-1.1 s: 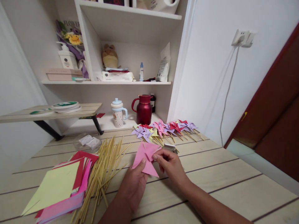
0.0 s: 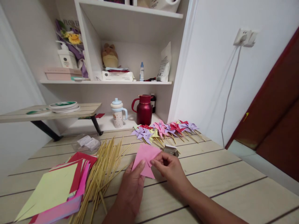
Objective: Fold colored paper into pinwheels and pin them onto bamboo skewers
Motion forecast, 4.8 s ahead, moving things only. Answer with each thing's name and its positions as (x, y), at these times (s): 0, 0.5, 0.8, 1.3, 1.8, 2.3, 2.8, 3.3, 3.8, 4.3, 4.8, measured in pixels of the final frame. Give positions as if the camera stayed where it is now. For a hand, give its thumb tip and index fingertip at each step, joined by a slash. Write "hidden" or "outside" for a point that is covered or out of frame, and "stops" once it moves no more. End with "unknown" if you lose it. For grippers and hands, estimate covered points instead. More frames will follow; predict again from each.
pink paper pinwheel sheet: (146, 160) (144, 158) (144, 156) (146, 157) (141, 159) (150, 161) (154, 164) (158, 150) (150, 161) stops
left hand: (141, 167)/(137, 152) (146, 161)/(146, 157) (145, 160)/(146, 156) (149, 163)/(148, 157) (146, 160)/(144, 155) (151, 165)/(150, 164) (155, 169)/(154, 168) (134, 153)/(139, 156) (153, 163)/(153, 161) (152, 164)/(151, 166) (152, 160)/(151, 156)
right hand: (150, 161)/(156, 167) (151, 164)/(152, 168) (151, 162)/(153, 167) (152, 161)/(156, 169) (159, 152)/(160, 141) (156, 157)/(152, 157) (155, 166)/(154, 164) (159, 149)/(158, 148) (152, 158)/(151, 155) (152, 159)/(150, 157) (153, 159)/(150, 155)

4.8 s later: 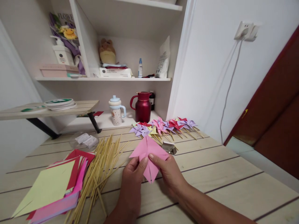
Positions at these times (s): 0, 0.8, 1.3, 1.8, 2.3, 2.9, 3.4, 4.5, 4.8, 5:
pink paper pinwheel sheet: (148, 156) (150, 154) (148, 155) (147, 155) (148, 157) (145, 157) (128, 153) (140, 151) stops
left hand: (149, 156)/(148, 152) (146, 155)/(151, 152) (146, 159)/(149, 157) (146, 158)/(146, 163) (145, 154)/(148, 153) (147, 159)/(146, 165) (129, 150)/(128, 151) (141, 154)/(143, 156) (141, 154)/(143, 156) (139, 154)/(141, 157)
right hand: (150, 155)/(147, 151) (151, 153)/(148, 150) (150, 154)/(146, 153) (150, 155)/(144, 154) (149, 156)/(149, 156) (146, 159)/(145, 158) (152, 154)/(155, 140) (147, 159)/(147, 161) (146, 162)/(144, 156) (144, 165)/(145, 165)

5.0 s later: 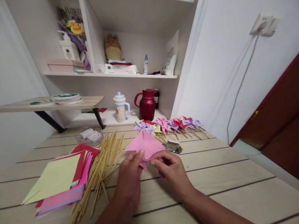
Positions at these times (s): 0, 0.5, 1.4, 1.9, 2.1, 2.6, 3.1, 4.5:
pink paper pinwheel sheet: (144, 147) (146, 148) (146, 149) (150, 150) (154, 153) (157, 159) (160, 152) (152, 153)
left hand: (145, 151)/(147, 154) (148, 150)/(149, 152) (145, 151)/(148, 155) (150, 153)/(149, 158) (153, 155)/(153, 158) (153, 156)/(157, 161) (142, 147)/(138, 139) (151, 153)/(155, 151)
right hand: (150, 162)/(151, 162) (152, 156)/(154, 162) (149, 157)/(153, 162) (160, 152)/(158, 137) (159, 157)/(158, 149) (156, 157)/(157, 158) (159, 149)/(158, 147) (153, 153)/(153, 150)

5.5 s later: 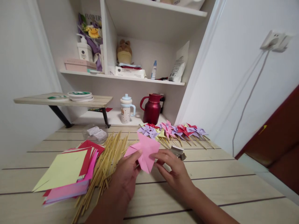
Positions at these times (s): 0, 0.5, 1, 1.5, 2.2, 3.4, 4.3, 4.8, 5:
pink paper pinwheel sheet: (144, 151) (147, 151) (150, 152) (151, 153) (151, 155) (163, 163) (164, 165) (159, 141) (158, 145)
left hand: (143, 150)/(144, 147) (149, 149)/(150, 151) (154, 152)/(157, 155) (155, 155)/(152, 159) (154, 154)/(154, 155) (160, 162)/(161, 165) (165, 162)/(163, 171) (125, 142)/(130, 140) (143, 147)/(150, 148)
right hand: (159, 163)/(151, 157) (157, 163)/(152, 159) (157, 158)/(158, 163) (157, 158)/(162, 166) (156, 160)/(162, 167) (162, 163)/(164, 164) (164, 166)/(162, 163) (161, 141)/(160, 138) (159, 143)/(158, 142)

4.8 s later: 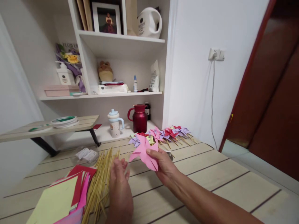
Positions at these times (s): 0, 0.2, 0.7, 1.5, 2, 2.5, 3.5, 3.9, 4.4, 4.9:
pink paper pinwheel sheet: (145, 151) (145, 155) (143, 161) (143, 164) (132, 161) (132, 162) (138, 161) (139, 162) stops
left hand: (116, 159)/(121, 156) (132, 160)/(140, 159) (144, 163)/(145, 157) (142, 163)/(142, 161) (133, 159)/(130, 154) (132, 159)/(132, 156) (139, 162)/(140, 160) (139, 162)/(141, 160) (140, 165)/(140, 165) (139, 163)/(140, 165)
right hand: (146, 151)/(146, 148) (145, 153)/(146, 152) (144, 160)/(144, 159) (142, 163)/(142, 161) (151, 159)/(151, 145) (146, 169)/(140, 170) (147, 164)/(144, 165) (146, 164)/(146, 167) (145, 166)/(147, 169) (143, 168)/(145, 171)

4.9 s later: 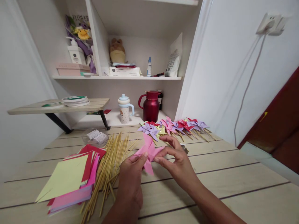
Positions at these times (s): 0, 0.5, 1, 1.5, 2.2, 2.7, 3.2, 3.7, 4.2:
pink paper pinwheel sheet: (149, 152) (150, 152) (150, 152) (150, 154) (149, 153) (150, 154) (150, 154) (153, 154) (157, 157)
left hand: (150, 151)/(151, 153) (153, 154)/(151, 155) (153, 154)/(152, 155) (153, 154)/(152, 156) (153, 153)/(150, 159) (157, 154)/(155, 157) (155, 153)/(155, 158) (154, 155)/(152, 157) (157, 157)/(156, 156)
right hand: (155, 157)/(157, 160) (155, 158)/(160, 162) (154, 157)/(159, 162) (163, 146)/(161, 146) (152, 163)/(157, 156) (155, 156)/(158, 160) (155, 157)/(159, 160) (154, 160)/(156, 138) (159, 157)/(159, 159)

